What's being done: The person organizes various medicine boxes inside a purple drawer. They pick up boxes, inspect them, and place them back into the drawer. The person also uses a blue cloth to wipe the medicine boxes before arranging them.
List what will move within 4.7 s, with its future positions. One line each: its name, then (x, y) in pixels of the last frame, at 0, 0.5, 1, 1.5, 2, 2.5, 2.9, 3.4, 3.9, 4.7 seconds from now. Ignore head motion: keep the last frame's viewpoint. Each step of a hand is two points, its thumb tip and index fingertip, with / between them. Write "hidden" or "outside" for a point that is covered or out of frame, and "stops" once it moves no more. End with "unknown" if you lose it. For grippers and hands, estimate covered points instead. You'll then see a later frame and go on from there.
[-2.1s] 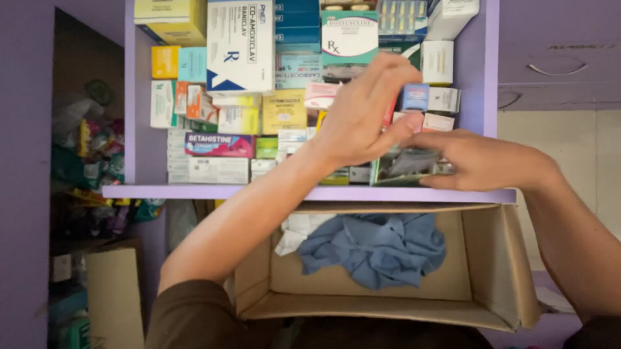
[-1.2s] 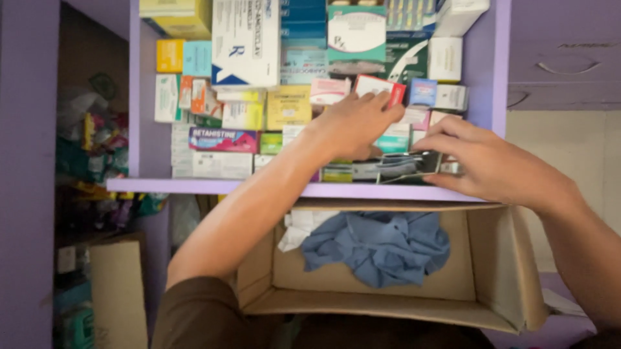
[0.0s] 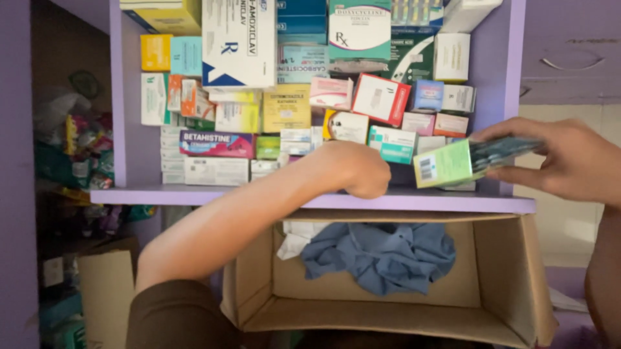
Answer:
green medicine box with blister packs: (464, 161) (441, 172) (422, 170) (456, 159) (445, 162) (455, 162) (450, 154) (427, 156) (443, 149) (480, 134)
left hand: (372, 187)/(365, 188) (374, 185)/(367, 186) (374, 182)/(366, 183) (378, 180)/(387, 168) (376, 184)/(370, 184) (379, 186)/(372, 186) (377, 182)/(371, 182) (374, 179)/(369, 178) (377, 179)/(369, 176) (373, 177)/(381, 178)
right hand: (493, 177)/(475, 142) (466, 186)/(451, 155) (438, 185)/(423, 148) (484, 174)/(461, 138) (462, 180)/(445, 145) (476, 176)/(456, 141) (478, 166)/(487, 169) (429, 174)/(453, 148) (454, 167)/(441, 142) (491, 161)/(486, 128)

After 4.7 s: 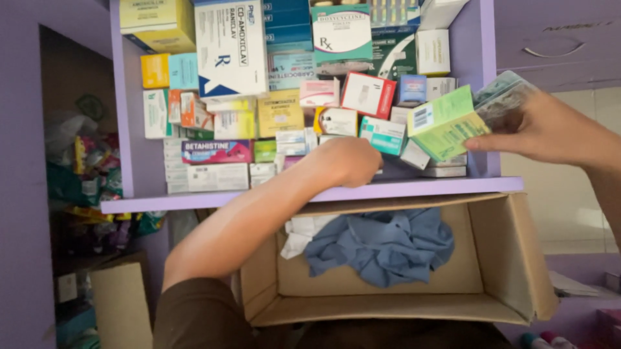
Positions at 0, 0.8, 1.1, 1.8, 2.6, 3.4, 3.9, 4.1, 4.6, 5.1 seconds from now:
green medicine box with blister packs: (460, 119) (472, 128) (469, 127) (467, 132) (491, 132) (408, 166) (416, 167) (418, 153) stops
white box with red swoosh: (415, 155) (414, 155) (412, 152) (412, 152) (426, 133) stops
teal and white medicine box: (382, 135) (382, 135) (382, 135) (380, 129) hidden hidden (398, 128) (403, 137) (403, 137) hidden
left hand: (364, 171)/(373, 172) (399, 163)/(401, 151) (363, 172)/(359, 169) (357, 173)/(357, 171) (421, 149)/(414, 117) (408, 135)/(415, 112) (411, 145)/(406, 124) (408, 168)/(419, 122) (409, 164)/(416, 116) (397, 159)/(407, 125)
right hand: (472, 143)/(465, 114) (495, 159)/(495, 124) (486, 157)/(485, 121) (482, 161)/(483, 125) (501, 163)/(499, 129) (430, 176)/(423, 137) (433, 173)/(435, 152) (429, 164)/(432, 147) (467, 150)/(454, 114) (451, 136)/(440, 106)

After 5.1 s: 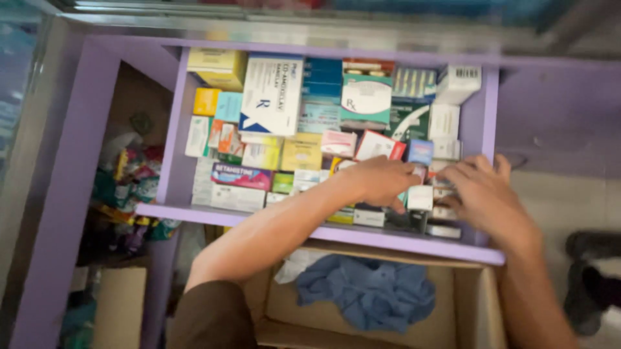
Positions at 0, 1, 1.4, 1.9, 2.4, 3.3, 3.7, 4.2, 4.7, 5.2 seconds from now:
white box with red swoosh: (420, 198) (420, 198) (420, 198) (420, 198) (420, 198) (430, 178) (445, 163) (441, 157) (439, 195) (445, 186)
left hand: (399, 214)/(412, 186) (407, 182)/(404, 161) (421, 214)/(407, 175) (417, 200)/(405, 159) (398, 167)/(397, 160) (411, 185)/(405, 154) (415, 145)/(403, 149) (409, 148)/(406, 138) (390, 163)/(393, 154) (432, 204)/(412, 145)
right hand: (449, 204)/(443, 177) (448, 188)/(437, 162) (444, 220)/(429, 183) (443, 211)/(432, 178) (436, 184)/(428, 166) (427, 192)/(424, 158) (426, 174)/(432, 149) (425, 169)/(433, 136) (427, 192)/(442, 169) (440, 168)/(449, 137)

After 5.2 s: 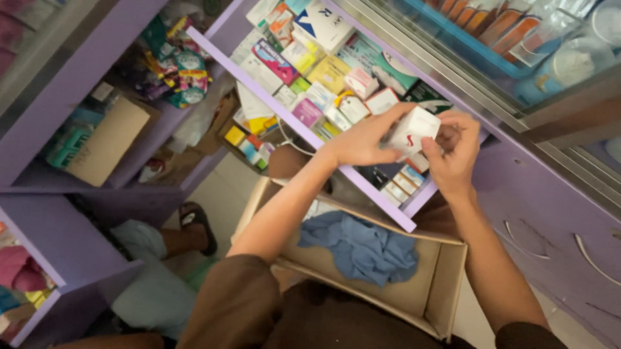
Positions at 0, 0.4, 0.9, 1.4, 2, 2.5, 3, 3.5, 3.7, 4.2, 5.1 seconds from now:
white box with red swoosh: (413, 132) (407, 138) (406, 140) (405, 139) (425, 135) (431, 131) (418, 131) (414, 131) (412, 133) (411, 145) (401, 145)
left hand: (401, 158)/(416, 106) (396, 154)/(414, 107) (392, 156)/(415, 116) (394, 155)/(407, 115) (391, 146)/(419, 133) (391, 148)/(415, 125) (403, 153)/(414, 109) (401, 153)/(417, 116) (399, 153)/(412, 115) (384, 146)/(390, 125) (379, 147)/(382, 131)
right hand: (425, 139)/(448, 121) (413, 149)/(432, 124) (409, 150)/(422, 123) (432, 141)/(425, 124) (458, 141)/(463, 132) (448, 137)/(478, 119) (434, 143)/(440, 117) (414, 145)/(427, 110) (408, 148)/(420, 111) (422, 150)/(435, 128) (394, 162)/(404, 139)

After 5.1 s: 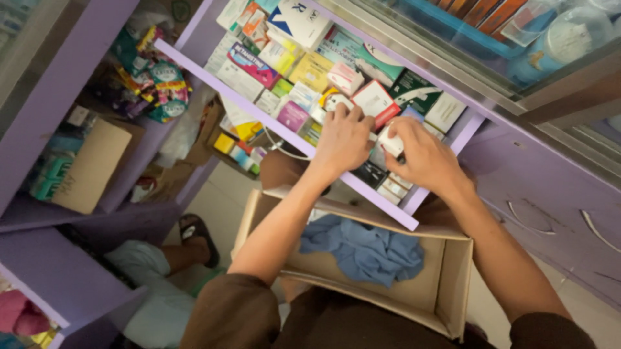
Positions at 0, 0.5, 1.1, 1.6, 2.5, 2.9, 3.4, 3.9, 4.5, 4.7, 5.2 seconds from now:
white box with red swoosh: (391, 142) (394, 162) stops
white box with orange stripe: (401, 180) (401, 180) hidden hidden (400, 136) (403, 117) (406, 111) (406, 114) (412, 127) (413, 130) (414, 123)
white and blue medicine box: (409, 171) (409, 171) hidden hidden (387, 127) (381, 104) (386, 106) (386, 111) (390, 129) (390, 132) (390, 126)
left hand: (369, 143)/(370, 126) (384, 156)/(393, 152) (373, 173)/(382, 179) (372, 175)/(383, 180) (396, 146)/(404, 111) (394, 138)/(382, 80) (395, 135)/(392, 92) (393, 138)/(383, 89) (386, 144)/(399, 108) (385, 152)/(399, 112) (393, 146)/(397, 105)
right hand: (386, 158)/(394, 133) (410, 143)/(414, 137) (401, 190)/(418, 171) (406, 186)/(418, 170) (424, 131)/(416, 101) (405, 121)/(416, 95) (406, 121)/(425, 83) (400, 135)/(411, 93) (409, 132)/(411, 105) (412, 127)/(409, 111) (423, 115)/(414, 105)

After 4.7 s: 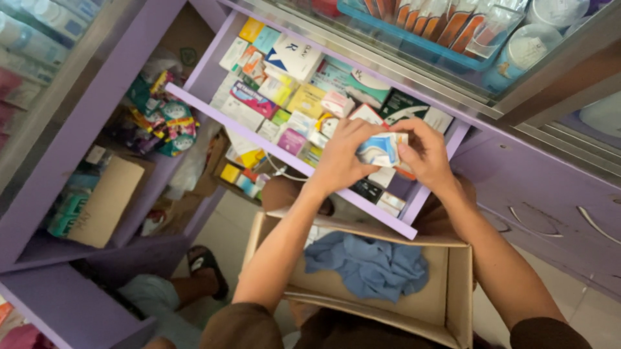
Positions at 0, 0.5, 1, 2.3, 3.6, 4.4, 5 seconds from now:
white box with orange stripe: (400, 146) (400, 140) (399, 130) (390, 139) (387, 148) (391, 159) (396, 128)
white and blue medicine box: (378, 149) (378, 143) (375, 134) (374, 143) (369, 150) (363, 155) (349, 124)
left hand: (376, 169)/(384, 131) (383, 162)/(382, 125) (381, 154)/(365, 110) (375, 161)/(373, 123) (369, 161)/(374, 130) (371, 175)/(378, 138) (358, 140)/(343, 102)
right hand: (399, 144)/(396, 130) (409, 133)/(399, 124) (384, 157)/(391, 111) (396, 138)/(387, 122) (405, 141)/(388, 132) (389, 153)/(393, 139) (427, 121)/(423, 122)

